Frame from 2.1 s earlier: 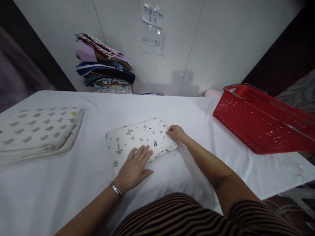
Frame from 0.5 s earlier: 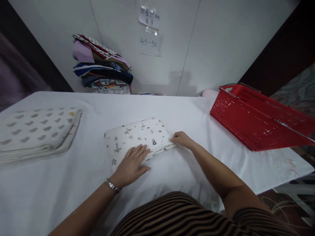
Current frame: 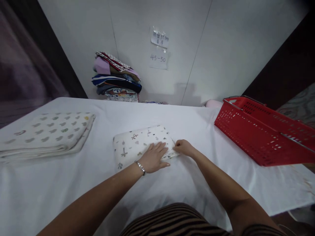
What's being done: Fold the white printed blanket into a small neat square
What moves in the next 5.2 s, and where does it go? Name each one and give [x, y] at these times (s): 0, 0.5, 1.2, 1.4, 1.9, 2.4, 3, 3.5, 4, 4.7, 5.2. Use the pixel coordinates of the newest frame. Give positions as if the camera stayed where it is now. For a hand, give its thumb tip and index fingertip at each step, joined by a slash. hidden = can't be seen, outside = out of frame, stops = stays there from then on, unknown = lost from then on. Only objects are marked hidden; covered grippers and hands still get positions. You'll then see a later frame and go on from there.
white blanket with small mixed prints: [144, 145] [144, 145] [144, 145] [145, 146] [144, 147] [143, 147] [144, 150] [142, 152] [144, 150] [146, 147] [132, 147]
right hand: [175, 149]/[176, 149] [168, 138]/[170, 141] [166, 132]/[167, 134] [166, 131]/[167, 134] [163, 126]/[164, 128] [155, 135]/[154, 127] [155, 140]/[154, 133] [156, 143]/[156, 135] [162, 146]/[162, 139] [168, 147]/[174, 137] [161, 161]/[159, 154]

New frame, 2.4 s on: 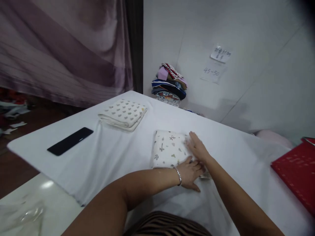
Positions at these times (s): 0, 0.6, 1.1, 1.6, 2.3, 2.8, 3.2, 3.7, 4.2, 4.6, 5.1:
white blanket with small mixed prints: [176, 149] [176, 151] [176, 153] [177, 152] [179, 150] [165, 144] [168, 141] [170, 142] stops
left hand: [202, 192]/[207, 169] [184, 194]/[189, 178] [149, 171]/[152, 165] [154, 169]/[156, 169] [158, 146]/[154, 141] [151, 128]/[148, 126] [181, 168]/[179, 162] [179, 170]/[176, 167] [175, 168]/[173, 170] [175, 168]/[172, 170] [174, 177]/[172, 173]
right hand: [190, 143]/[191, 135] [187, 148]/[189, 140] [189, 151]/[190, 143] [194, 156]/[195, 149] [200, 161]/[208, 153] [190, 172]/[189, 164] [197, 152]/[195, 144] [197, 151]/[194, 145] [185, 162]/[182, 160] [184, 163]/[180, 161] [185, 164]/[180, 162]

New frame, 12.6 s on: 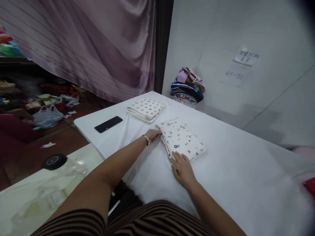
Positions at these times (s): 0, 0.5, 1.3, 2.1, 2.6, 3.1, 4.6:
right hand: [175, 167]/[169, 160] [175, 167]/[169, 160] [175, 167]/[169, 160] [175, 167]/[168, 160] [175, 167]/[169, 157] [175, 166]/[169, 158] [199, 143]/[201, 138]

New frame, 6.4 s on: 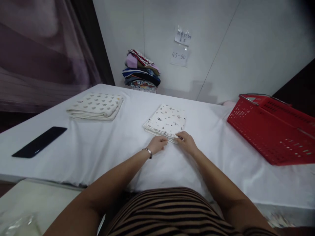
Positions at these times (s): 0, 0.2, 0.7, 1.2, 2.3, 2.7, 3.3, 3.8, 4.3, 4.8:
left hand: [167, 143]/[168, 142] [172, 143]/[172, 140] [179, 144]/[177, 141] [178, 144]/[177, 140] [151, 128]/[149, 130] [145, 126]/[145, 129] stops
right hand: [176, 138]/[175, 136] [178, 139]/[177, 137] [179, 140]/[177, 138] [176, 140]/[175, 135] [164, 131]/[163, 129] [152, 127]/[153, 130] [153, 126]/[153, 128] [151, 126]/[151, 129] [150, 127]/[151, 129] [148, 127]/[149, 128]

